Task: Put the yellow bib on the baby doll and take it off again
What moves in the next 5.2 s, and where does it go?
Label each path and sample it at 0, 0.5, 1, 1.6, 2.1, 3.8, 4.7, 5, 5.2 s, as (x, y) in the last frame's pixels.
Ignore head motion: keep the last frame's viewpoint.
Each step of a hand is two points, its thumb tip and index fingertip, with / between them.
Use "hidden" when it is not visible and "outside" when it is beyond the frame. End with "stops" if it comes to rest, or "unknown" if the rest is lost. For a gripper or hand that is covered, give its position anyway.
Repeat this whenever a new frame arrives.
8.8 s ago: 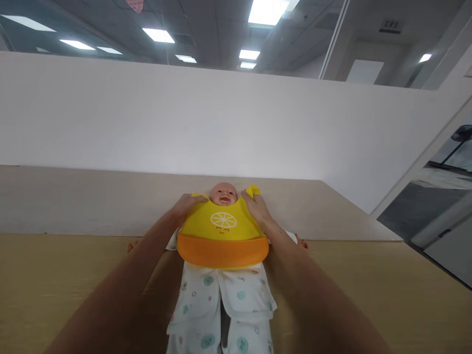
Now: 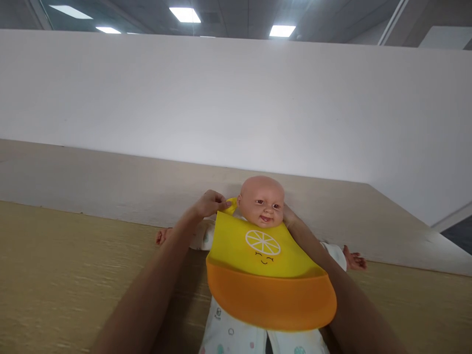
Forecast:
yellow bib with orange pocket: (265, 266) (265, 266) (264, 266) (263, 266) (262, 265) (257, 257) (254, 241) stops
left hand: (236, 205)/(224, 212) (235, 204)/(229, 208) (237, 202)/(231, 207) (239, 203)/(242, 205) (237, 198)/(237, 207) (233, 202)/(232, 212) (234, 214)/(233, 208) (235, 214)/(233, 211) (235, 220)/(234, 215)

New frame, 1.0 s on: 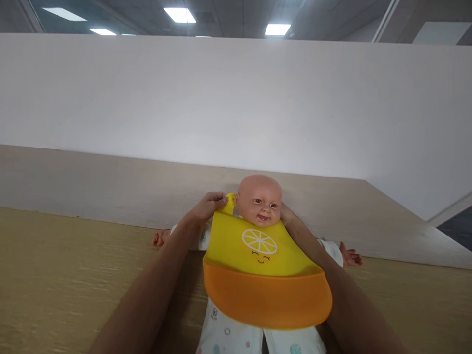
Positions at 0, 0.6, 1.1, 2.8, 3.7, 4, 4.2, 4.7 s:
yellow bib with orange pocket: (261, 265) (260, 265) (260, 264) (255, 256) (251, 241) stops
left hand: (233, 202)/(228, 206) (235, 202)/(238, 204) (233, 198)/(233, 206) (230, 202)/(228, 212) (230, 214)/(230, 208) (231, 214)/(229, 211) (231, 220)/(230, 215) (230, 215)/(229, 213)

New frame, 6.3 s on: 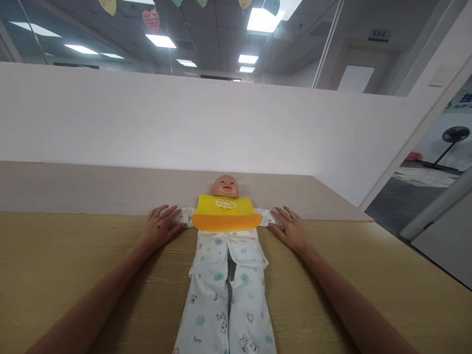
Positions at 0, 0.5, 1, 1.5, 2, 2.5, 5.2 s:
left hand: (182, 225)/(181, 213) (179, 217)/(183, 216) (179, 213)/(179, 211) (176, 210)/(177, 211) (176, 212)/(177, 210) (182, 230)/(183, 231) unknown
right hand: (272, 226)/(271, 215) (272, 219)/(269, 218) (274, 212)/(272, 212) (274, 209)/(272, 212) (276, 214)/(275, 213) (264, 229)/(264, 231) unknown

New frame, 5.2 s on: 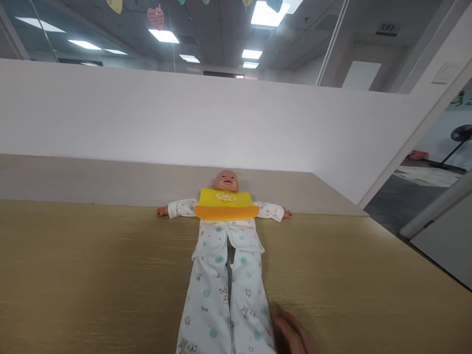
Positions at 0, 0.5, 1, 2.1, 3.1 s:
yellow bib with orange pocket: (226, 203) (226, 203) (226, 203) (228, 211) (227, 290)
baby doll in white pajamas: (227, 225) (227, 225) (227, 225) (229, 234) (227, 301)

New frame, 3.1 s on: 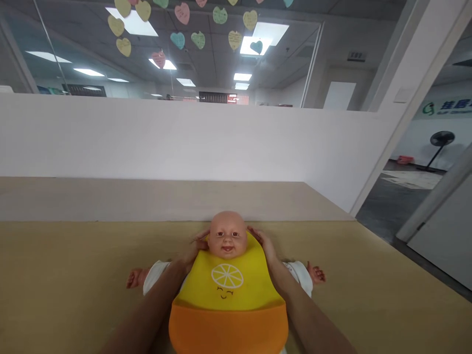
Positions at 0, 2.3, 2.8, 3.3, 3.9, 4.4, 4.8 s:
yellow bib with orange pocket: (226, 297) (222, 349) (223, 349) (222, 349) (220, 343) stops
baby doll in white pajamas: (227, 310) (223, 329) stops
left hand: (212, 249)/(215, 229) (214, 272)/(212, 267) (214, 274)/(210, 266) (211, 263)/(214, 250) (203, 263)/(209, 247) (200, 270)/(210, 253) (200, 271)/(211, 254)

